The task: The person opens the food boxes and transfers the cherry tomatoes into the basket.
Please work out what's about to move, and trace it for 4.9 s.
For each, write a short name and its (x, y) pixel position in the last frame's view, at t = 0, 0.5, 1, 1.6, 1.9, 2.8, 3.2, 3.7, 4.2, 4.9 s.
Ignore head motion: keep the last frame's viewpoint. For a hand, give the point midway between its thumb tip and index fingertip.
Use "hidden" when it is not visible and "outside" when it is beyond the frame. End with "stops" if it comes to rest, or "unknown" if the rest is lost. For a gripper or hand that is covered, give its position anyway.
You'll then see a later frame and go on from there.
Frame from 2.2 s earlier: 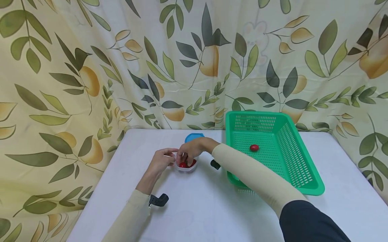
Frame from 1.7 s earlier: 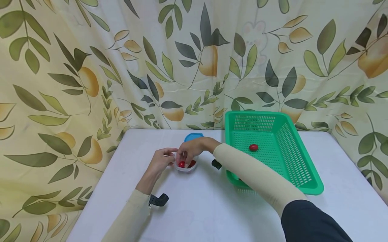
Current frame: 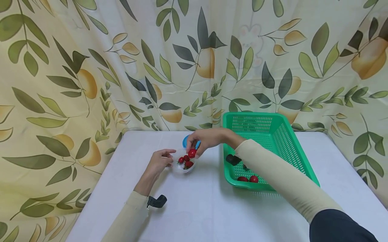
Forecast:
oval red cherry tomato: (192, 153) (202, 150) (209, 148) (225, 146) (234, 146) (251, 142) (253, 157) stops
right hand: (198, 155) (207, 152) (214, 150) (230, 149) (239, 148) (256, 144) (256, 140) (243, 141) (228, 143) (208, 149)

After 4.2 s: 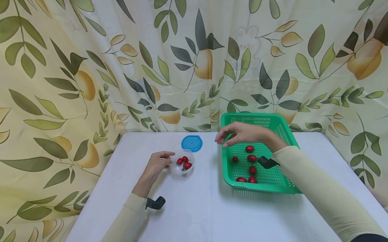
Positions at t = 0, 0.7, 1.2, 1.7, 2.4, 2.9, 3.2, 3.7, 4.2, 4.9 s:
right hand: (226, 144) (206, 149) (196, 154) (190, 157) (186, 165) stops

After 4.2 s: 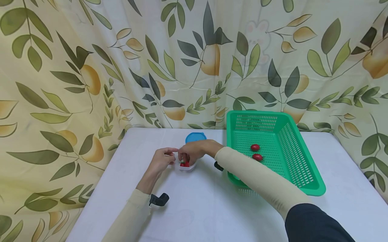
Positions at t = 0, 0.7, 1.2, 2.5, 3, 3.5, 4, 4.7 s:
plump red cherry tomato: (186, 164) (185, 161) (187, 157) (224, 145) (239, 143) (248, 144) (253, 144) (245, 167)
right hand: (191, 164) (191, 162) (194, 158) (230, 147) (245, 144) (254, 145) (259, 145) (251, 140)

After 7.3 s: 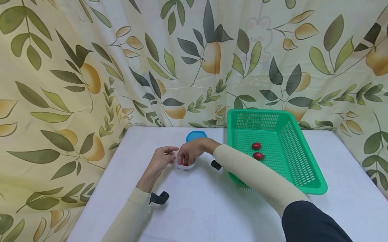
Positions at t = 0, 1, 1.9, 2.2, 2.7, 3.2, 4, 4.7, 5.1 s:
small red cherry tomato: (186, 164) (185, 163) (189, 155) (193, 155) (209, 149) (222, 146) (245, 146) (252, 160) (252, 160)
right hand: (191, 165) (191, 166) (194, 160) (199, 156) (213, 150) (227, 148) (251, 148) (263, 144) (254, 142)

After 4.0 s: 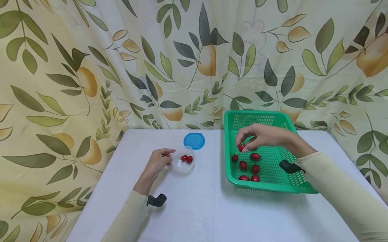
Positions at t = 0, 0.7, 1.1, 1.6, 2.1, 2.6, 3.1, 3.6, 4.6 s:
small red cherry tomato: (241, 147) (249, 160) (249, 160) (249, 160) hidden hidden hidden hidden hidden
right hand: (247, 148) (259, 145) (250, 143) (225, 146) (205, 149) (195, 152) (190, 156) (186, 161) (187, 163)

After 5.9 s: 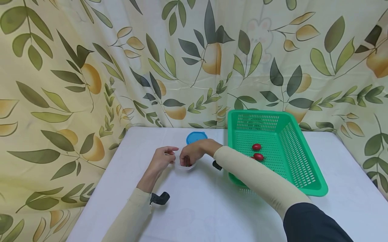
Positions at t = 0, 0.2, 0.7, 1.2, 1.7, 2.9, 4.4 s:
small cherry tomato with green stem: (186, 162) (186, 162) (188, 162) (188, 160) (191, 158) (221, 151) (248, 164)
right hand: (194, 166) (195, 165) (196, 167) (194, 163) (196, 158) (228, 151) (262, 138)

